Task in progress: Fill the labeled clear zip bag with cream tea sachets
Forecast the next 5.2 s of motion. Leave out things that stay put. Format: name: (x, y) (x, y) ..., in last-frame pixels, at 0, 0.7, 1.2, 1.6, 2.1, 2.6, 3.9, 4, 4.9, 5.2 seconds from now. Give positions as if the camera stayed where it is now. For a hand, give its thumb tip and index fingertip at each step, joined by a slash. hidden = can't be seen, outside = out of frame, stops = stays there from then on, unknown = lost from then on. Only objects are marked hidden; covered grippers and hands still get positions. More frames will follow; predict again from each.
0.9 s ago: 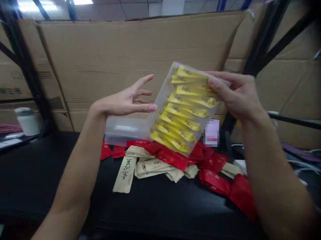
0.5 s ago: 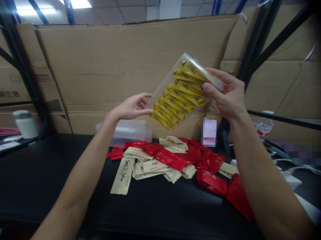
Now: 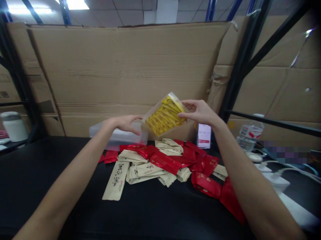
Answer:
clear box of yellow sachets: (165, 115) (146, 126) (137, 131) (137, 131) (137, 131) (137, 131) (136, 121) (138, 123) (136, 125) (137, 126)
left hand: (140, 134)/(145, 119) (119, 140)/(119, 125) (109, 138)/(110, 125) (107, 138)/(109, 125) (121, 150)/(123, 144) (123, 150)/(128, 145) (116, 129)/(121, 125) (117, 130)/(121, 123) (128, 155)/(131, 150) (128, 155)/(131, 150)

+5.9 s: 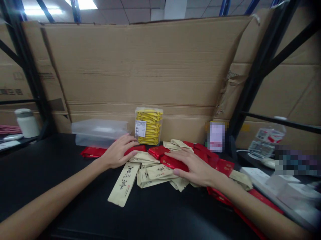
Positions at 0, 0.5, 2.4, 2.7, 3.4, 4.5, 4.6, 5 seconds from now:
labeled clear plastic bag: (100, 127) (103, 129) (164, 222) (168, 211) (172, 217) (170, 199) stops
red tea sachet: hidden (267, 204) (267, 204) (267, 204) (267, 204) (267, 204) (258, 218) (226, 187)
bunch of red tea sachets: (213, 163) (213, 163) (213, 163) (213, 163) (213, 163) (213, 163) (217, 170) (211, 167)
left hand: (136, 153)/(141, 147) (111, 137)/(110, 126) unknown
right hand: (172, 175)/(164, 156) (170, 176)/(165, 166) (212, 201)/(199, 188) outside/(221, 181) (210, 220)/(239, 231) (241, 207)/(227, 179) (246, 227)/(233, 182) (218, 194)/(217, 160)

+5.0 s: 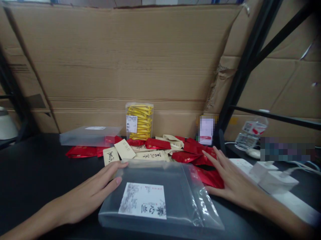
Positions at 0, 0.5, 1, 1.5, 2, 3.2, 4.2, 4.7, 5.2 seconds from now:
labeled clear plastic bag: (158, 196) (160, 197) (167, 197) (167, 190) (167, 194) (165, 194) (165, 194) (164, 194) (161, 190)
cream tea sachet: (125, 150) (125, 150) (125, 150) (125, 150) (125, 150) (127, 151) (177, 134) (203, 152) (207, 160)
red tea sachet: (213, 179) (200, 159) hidden hidden hidden hidden hidden hidden hidden
bunch of red tea sachets: (198, 160) (189, 153) (170, 146) (169, 147) (176, 148) stops
left hand: (119, 182)/(127, 164) (121, 181)/(129, 164) (127, 179)/(133, 168) (134, 179)/(143, 162) (134, 177)/(142, 163) (120, 158)/(129, 151) (138, 164)/(145, 148) (138, 175)/(137, 162) (137, 172)/(133, 162)
right hand: (206, 185)/(206, 153) (194, 168)/(192, 146) (168, 161)/(165, 140) (186, 164)/(175, 132) (177, 146)/(173, 142) (174, 146)/(173, 145) (190, 134)/(186, 135) (195, 138)/(199, 140) (198, 146)/(204, 146)

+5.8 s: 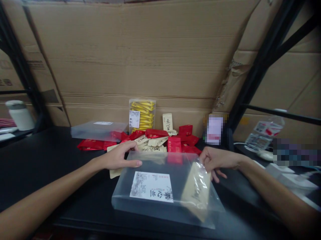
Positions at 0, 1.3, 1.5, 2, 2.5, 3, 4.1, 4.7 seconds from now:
labeled clear plastic bag: (165, 185) (166, 183) (167, 181) (165, 183) (167, 186) (168, 186) (170, 182) (170, 189)
cream tea sachet: (197, 190) (147, 167) (146, 165) (134, 176) (132, 175) (131, 179) stops
small stack of cream tea sachets: (153, 149) (153, 149) (153, 149) (153, 149) (153, 149) (153, 149) (160, 154) (161, 155)
left hand: (141, 165)/(137, 156) (142, 162)/(138, 157) (142, 161)/(138, 156) (143, 161)/(139, 156) (141, 151)/(137, 155) (132, 155)/(139, 144) (144, 162)/(149, 160) (146, 162)/(150, 156)
right hand: (200, 173)/(203, 176) (157, 188)/(163, 185) (155, 188)/(163, 183) (153, 196)/(145, 181) (157, 210)/(140, 176) (160, 202)/(153, 186) (200, 173)/(190, 175) (177, 163)/(169, 150)

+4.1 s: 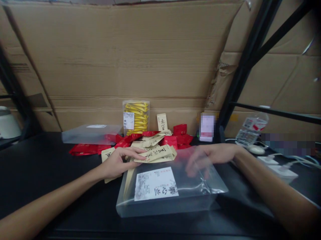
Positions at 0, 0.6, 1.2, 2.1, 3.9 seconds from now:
labeled clear plastic bag: (168, 182) (169, 189) (170, 187) (170, 184) (171, 185)
small stack of cream tea sachets: (156, 155) (158, 156) (212, 153) (180, 182) hidden
left hand: (141, 164)/(146, 161) (143, 163)/(147, 157) (143, 163)/(145, 161) (142, 162)/(145, 160) (142, 155)/(147, 156)
right hand: (196, 170)/(187, 173) (174, 162)/(166, 151) (206, 139)/(208, 143) (195, 160)/(196, 182) unknown

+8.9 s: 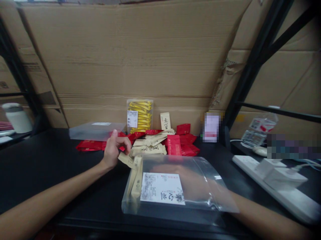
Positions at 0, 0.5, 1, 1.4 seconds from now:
cream tea sachet: (126, 160) (127, 174) (132, 169) (133, 166)
left hand: (116, 130)/(129, 154) (118, 163)/(128, 172) (139, 175)/(145, 164) (141, 162)/(140, 164)

